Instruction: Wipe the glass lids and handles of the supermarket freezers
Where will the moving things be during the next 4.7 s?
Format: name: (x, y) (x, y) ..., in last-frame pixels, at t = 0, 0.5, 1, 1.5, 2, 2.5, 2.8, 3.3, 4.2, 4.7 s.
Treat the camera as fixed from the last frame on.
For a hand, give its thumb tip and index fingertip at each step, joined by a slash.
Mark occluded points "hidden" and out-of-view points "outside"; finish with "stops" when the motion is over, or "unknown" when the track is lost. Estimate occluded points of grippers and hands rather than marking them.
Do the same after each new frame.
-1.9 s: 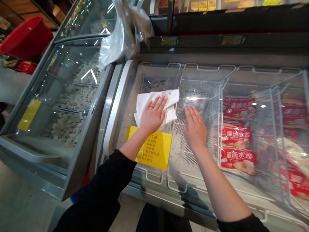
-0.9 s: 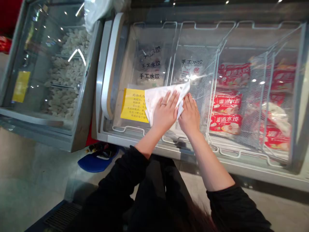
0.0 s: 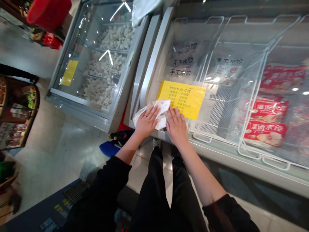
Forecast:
white wiping cloth: (152, 115) (161, 112) (170, 64) (141, 117) (130, 81) (144, 76) (144, 66) (143, 73) (154, 23) (145, 68)
left hand: (158, 120)/(160, 109) (169, 120)/(175, 110) (177, 66)/(179, 54) (137, 117)/(146, 111) (129, 90)/(134, 84) (145, 83)/(150, 77) (148, 76)/(153, 66) (145, 83)/(151, 72) (159, 34)/(164, 26) (145, 78)/(152, 68)
right hand: (168, 122)/(167, 109) (175, 108)/(179, 95) (182, 83)/(186, 72) (185, 87)/(185, 74) (163, 82)/(165, 70) (161, 77)/(164, 65) (162, 76)/(163, 65) (161, 74)/(162, 64) (170, 46)/(172, 33) (172, 47)/(173, 34)

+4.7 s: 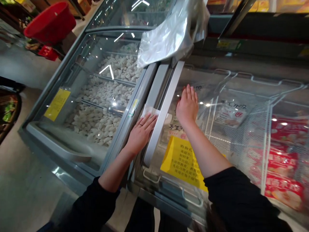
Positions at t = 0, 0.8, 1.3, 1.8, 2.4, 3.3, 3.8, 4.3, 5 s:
white wiping cloth: (151, 117) (133, 164) (155, 124) (168, 76) (166, 104) (172, 209) hidden hidden outside
left hand: (150, 128)/(159, 118) (128, 177)/(134, 162) (167, 120)/(159, 107) (188, 70)/(181, 59) (179, 114)/(176, 100) (169, 224)/(169, 191) unknown
right hand: (182, 98)/(183, 85) (169, 156)/(173, 140) (169, 156)/(173, 140) (182, 130)/(188, 114) (183, 128)/(184, 114) (181, 227)/(179, 200) unknown

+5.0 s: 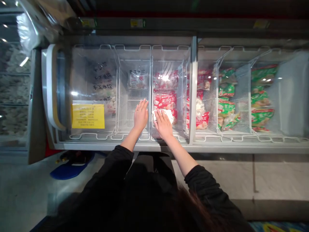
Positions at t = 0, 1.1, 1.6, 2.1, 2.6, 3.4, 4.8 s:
white wiping cloth: (163, 117) (163, 77) (173, 52) (152, 63) (194, 62) (186, 69) (200, 132)
left hand: (146, 110)/(149, 101) (148, 93)/(148, 82) (147, 94)/(148, 82) (147, 94)/(148, 83) (144, 66)/(143, 56) (144, 66)/(143, 57) (172, 97)/(168, 87)
right hand: (155, 122)/(155, 112) (156, 83)/(153, 74) (166, 55)/(167, 46) (144, 67)/(143, 58) (190, 59)/(196, 50) (179, 75)/(179, 64) (194, 139)/(196, 129)

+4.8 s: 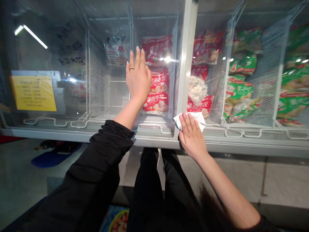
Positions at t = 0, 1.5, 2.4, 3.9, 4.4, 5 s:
white wiping cloth: (190, 121) (140, 132) (225, 83) (204, 124) (203, 127) (267, 139)
left hand: (149, 65)/(142, 47) (125, 100)/(131, 85) (182, 90)/(187, 73) (178, 93)/(185, 74) (177, 93)/(186, 74) (181, 96)/(191, 79)
right hand: (182, 131)/(183, 115) (121, 147)/(117, 136) (185, 101)/(190, 80) (190, 145)/(181, 138) (192, 146)/(181, 138) (242, 151)/(243, 136)

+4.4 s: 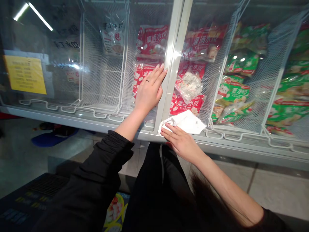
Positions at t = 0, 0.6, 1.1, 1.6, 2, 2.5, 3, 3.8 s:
white wiping cloth: (182, 124) (241, 142) (261, 145) (222, 137) (292, 150) (302, 122) outside outside
left hand: (160, 88)/(169, 69) (163, 91)/(173, 75) (198, 102)/(218, 84) (219, 96)/(233, 77) (220, 97)/(231, 76) (281, 112)/outside (304, 90)/outside outside
right hand: (169, 141)/(160, 133) (217, 151)/(219, 137) (238, 141)/(236, 141) (205, 136)/(206, 139) (272, 145)/(269, 146) (288, 137)/(280, 128) outside outside

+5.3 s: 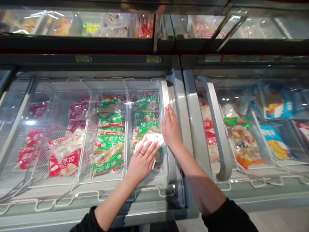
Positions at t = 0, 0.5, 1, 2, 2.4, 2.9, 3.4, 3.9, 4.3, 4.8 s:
white wiping cloth: (150, 145) (163, 85) (181, 129) (180, 113) (179, 82) (187, 119) (216, 182) (218, 140) (225, 160) (221, 147)
left hand: (155, 159)/(161, 146) (162, 92)/(167, 85) (189, 141)/(193, 130) (179, 113)/(186, 105) (183, 74)/(180, 64) (191, 116)/(190, 103) (199, 172)/(212, 159) (227, 140)/(231, 125) (229, 169)/(234, 154) (216, 145)/(213, 132)
right hand: (164, 119)/(164, 105) (173, 120)/(169, 108) (207, 130)/(202, 122) (199, 127)/(195, 121) (187, 117)/(187, 105) (209, 123)/(205, 114) (254, 175)/(244, 165) (231, 163)/(227, 150) (225, 163)/(221, 150) (234, 169)/(227, 158)

